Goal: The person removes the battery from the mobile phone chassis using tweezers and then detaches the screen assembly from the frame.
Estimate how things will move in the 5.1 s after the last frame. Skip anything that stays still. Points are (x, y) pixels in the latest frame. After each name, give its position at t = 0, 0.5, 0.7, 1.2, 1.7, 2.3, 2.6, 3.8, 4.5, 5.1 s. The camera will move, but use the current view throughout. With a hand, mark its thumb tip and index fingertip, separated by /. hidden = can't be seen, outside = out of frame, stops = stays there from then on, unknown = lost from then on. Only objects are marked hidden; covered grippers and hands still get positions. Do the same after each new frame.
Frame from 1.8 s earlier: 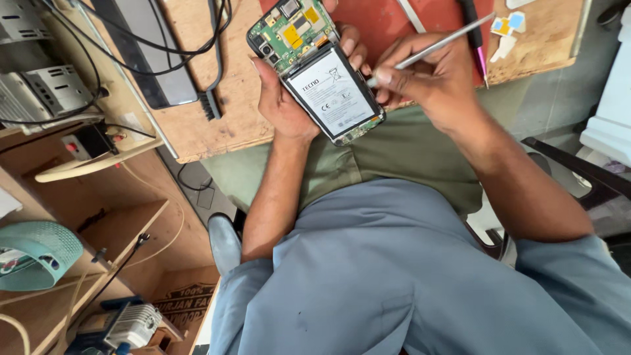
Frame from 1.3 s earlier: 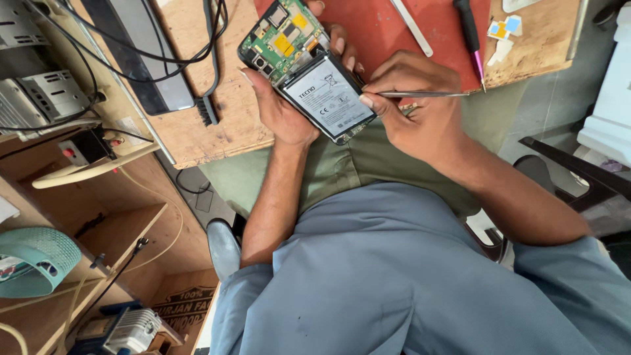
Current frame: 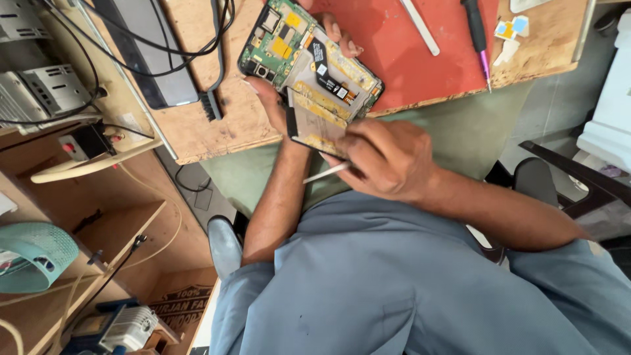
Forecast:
phone chassis with green circuit board: (310, 65) (304, 64) (299, 68) (302, 71) (313, 66) (328, 63) (331, 64) (310, 68) stops
white Tecno battery: (319, 128) (388, 52) (489, 2) (341, 2) (350, 12) stops
pointed metal tweezers: (330, 172) (493, 53) outside outside outside (440, 2) stops
left hand: (246, 85)/(312, 26) (234, 74)/(302, 10) (220, 74)/(290, 5) (218, 73)/(299, 5) (240, 55)/(337, 6) (275, 61)/(328, 28) (278, 58)/(325, 24) (240, 55)/(327, 2) (234, 51)/(310, 2) (244, 55)/(318, 13)
right hand: (332, 150)/(343, 138) (419, 64)/(448, 75) (520, 8)/(536, 17) (381, 19)/(380, 1) outside (345, 48)/(343, 36) (345, 48)/(342, 42) (401, 162)/(394, 158) (372, 114)/(371, 106) (373, 108)/(370, 106)

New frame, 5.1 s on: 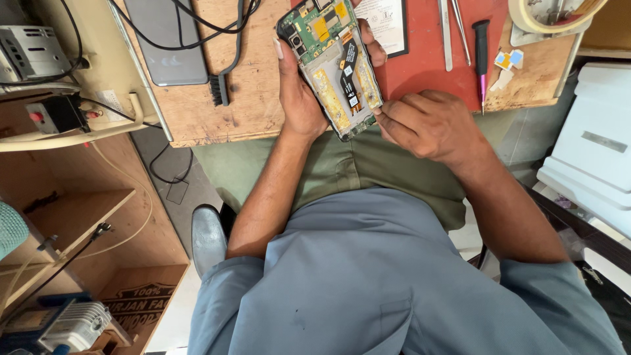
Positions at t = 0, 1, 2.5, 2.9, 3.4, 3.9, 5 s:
phone chassis with green circuit board: (331, 67) (331, 68) (330, 68) (330, 73) (335, 79) (363, 117) (366, 148)
phone screen assembly with flex cable: hidden hidden (337, 62) (338, 68) (343, 76) (380, 117) (371, 151)
left hand: (273, 46)/(349, 19) (268, 49)/(354, 18) (336, 86)/outside (341, 102)/outside (344, 122)/outside (377, 173)/(375, 60) (364, 180)/(379, 109)
right hand: (383, 117)/(382, 114) (382, 111)/(388, 94) (379, 148)/(376, 87) (374, 150)/(380, 80) (376, 151)/(382, 77) (397, 139)/(428, 90) (405, 116)/(405, 121)

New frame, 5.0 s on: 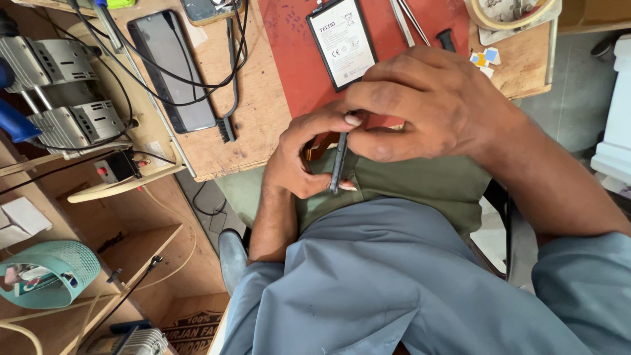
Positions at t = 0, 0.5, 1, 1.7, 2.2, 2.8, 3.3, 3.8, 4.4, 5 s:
phone chassis with green circuit board: (339, 158) (350, 168) (352, 167) (368, 149) (365, 153) (369, 157) (368, 162) (369, 169) (373, 170) (375, 160)
phone screen assembly with flex cable: (344, 160) (355, 170) (364, 171) (405, 125) (417, 90) (443, 59) (444, 63) (446, 62) (448, 66) (460, 70)
left hand: (353, 186)/(350, 123) (356, 187)/(357, 129) (355, 187)/(362, 134) (396, 173)/(356, 107) (406, 165)/(342, 129) (407, 180)/(337, 170) (405, 189)/(334, 181) (406, 194)/(343, 188) (392, 205)/(347, 163) (401, 188)/(339, 169)
right hand: (361, 127)/(356, 132) (369, 127)/(361, 139) (376, 127)/(375, 142) (390, 171)/(405, 93) (412, 126)/(413, 124) (450, 77)/(442, 60) (451, 82)/(441, 66) (413, 121)/(455, 55) (411, 102)/(451, 69) (420, 104)/(481, 63)

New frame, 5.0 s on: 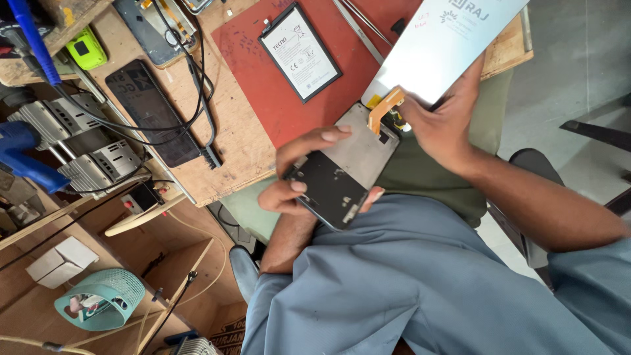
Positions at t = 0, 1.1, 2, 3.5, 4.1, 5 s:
phone chassis with green circuit board: (345, 166) (313, 172) (267, 185) (239, 132) (243, 143) (248, 137)
phone screen assembly with flex cable: (440, 47) (392, 61) (441, 39) (350, 35) (356, 31) (355, 33)
left hand: (381, 188)/(305, 183) (345, 187)/(268, 167) (296, 195)/(210, 190) (186, 142)/(211, 74) (194, 141)/(229, 69) (198, 135)/(234, 63)
right hand: (404, 91)/(460, 35) (393, 112)/(403, 45) (437, 71)/(464, 11) (382, 66)/(377, 13) (378, 71)/(382, 24) (375, 72)/(380, 24)

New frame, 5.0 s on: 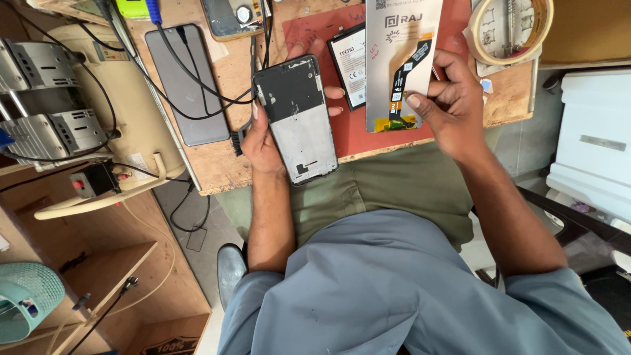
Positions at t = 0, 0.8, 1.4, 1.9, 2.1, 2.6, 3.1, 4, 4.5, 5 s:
phone screen assembly with flex cable: (401, 57) (402, 56) (401, 56) (401, 56) (401, 57) (401, 57) (401, 57) (401, 57) (415, 46) (433, 33)
left hand: (256, 104)/(298, 48) (260, 86)/(292, 45) (259, 85)/(292, 46) (260, 86)/(292, 46) (259, 87)/(291, 45) (259, 87)/(291, 47) (258, 88)/(290, 48) (257, 88)/(291, 49) (263, 89)/(291, 52) (259, 93)/(292, 56)

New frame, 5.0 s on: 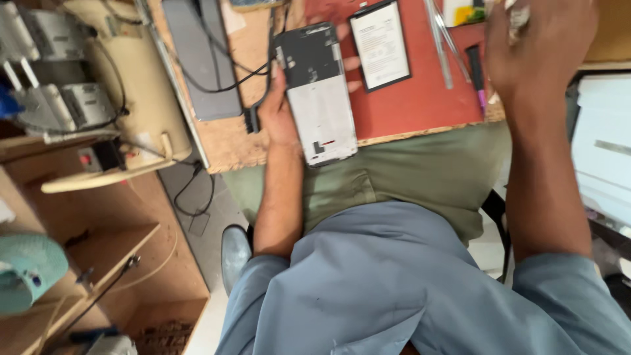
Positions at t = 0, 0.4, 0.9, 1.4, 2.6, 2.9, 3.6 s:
phone chassis with green circuit board: (317, 95) (320, 94) (317, 93) (316, 92) (331, 102) (322, 98) (312, 93)
left hand: (276, 66)/(312, 29) (280, 69)/(313, 40) (279, 69)/(323, 46) (278, 70)/(323, 50) (296, 111)/(313, 47) (285, 108)/(305, 76) (277, 91)/(283, 40)

